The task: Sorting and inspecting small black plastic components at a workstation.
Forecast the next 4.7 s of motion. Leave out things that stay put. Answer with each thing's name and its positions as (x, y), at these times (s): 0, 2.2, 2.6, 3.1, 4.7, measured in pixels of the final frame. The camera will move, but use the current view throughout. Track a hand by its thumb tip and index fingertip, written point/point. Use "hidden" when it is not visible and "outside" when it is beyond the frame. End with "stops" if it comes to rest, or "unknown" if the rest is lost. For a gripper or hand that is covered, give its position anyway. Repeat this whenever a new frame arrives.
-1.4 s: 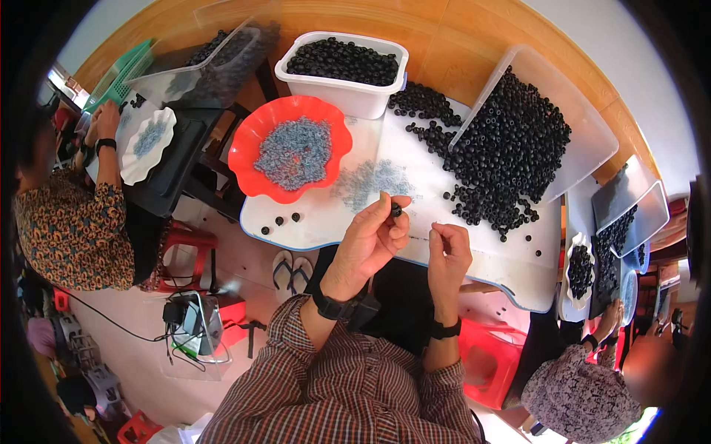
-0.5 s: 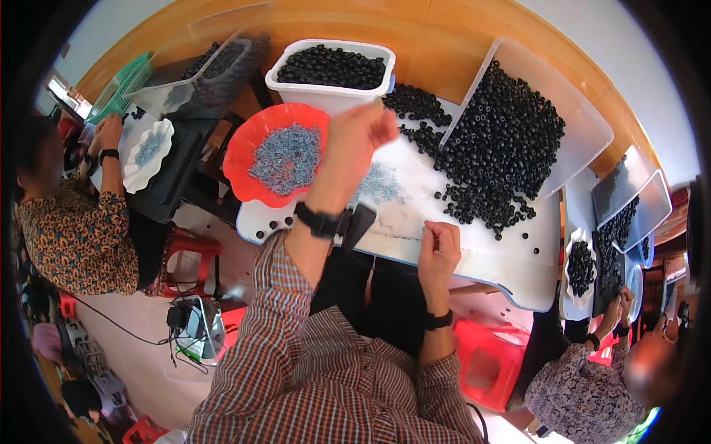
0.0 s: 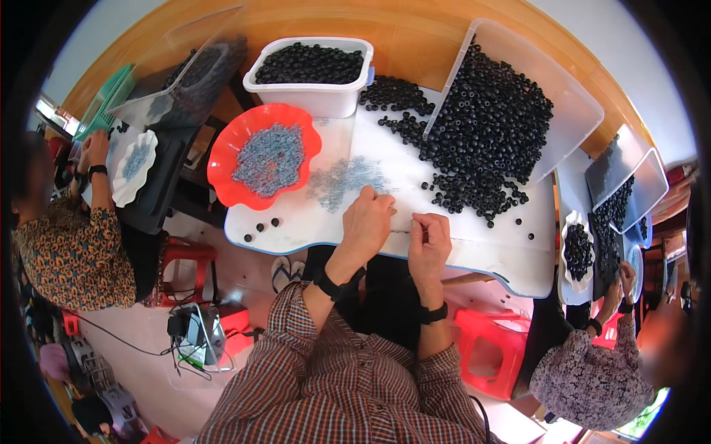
small black round plastic housing: hidden (412, 215) (416, 223) (408, 234) (386, 227)
left hand: (391, 208)/(390, 202) (404, 213)/(415, 206) (407, 219)/(420, 212) (401, 229)/(413, 225) (377, 222)/(389, 218)
right hand: (419, 224)/(419, 217) (429, 230)/(431, 224) (425, 230)/(427, 224) (415, 237)/(418, 232) (439, 212)/(443, 201)

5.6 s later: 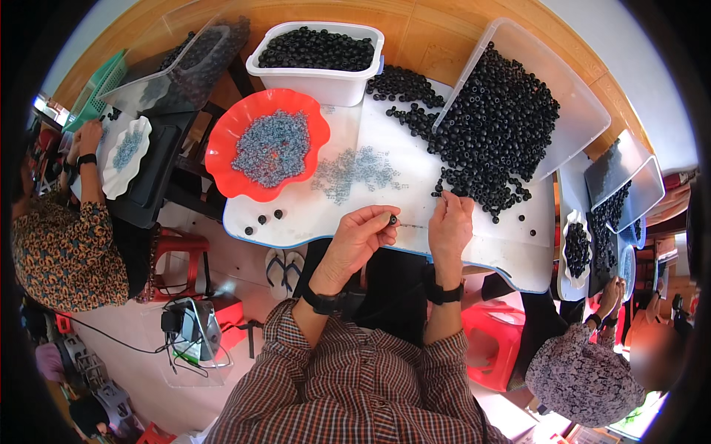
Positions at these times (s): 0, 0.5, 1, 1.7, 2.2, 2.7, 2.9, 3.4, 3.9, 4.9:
small black round plastic housing: (392, 219) (394, 220) (396, 220) (405, 219) stops
small black round plastic cap: hidden (442, 212) (425, 208) (420, 220) (417, 221) (418, 221) (418, 222) (415, 223) stops
left hand: (383, 215)/(396, 210) (386, 215)/(398, 211) (387, 216)/(399, 210) (395, 214)/(408, 209) (398, 217)/(410, 210) (402, 219)/(412, 211) (400, 220)/(412, 212) (399, 219)/(407, 211) stops
right hand: (444, 202)/(445, 196) (439, 209)/(442, 205) (427, 213)/(427, 203) (420, 227)/(421, 215) (415, 229)/(419, 219) stops

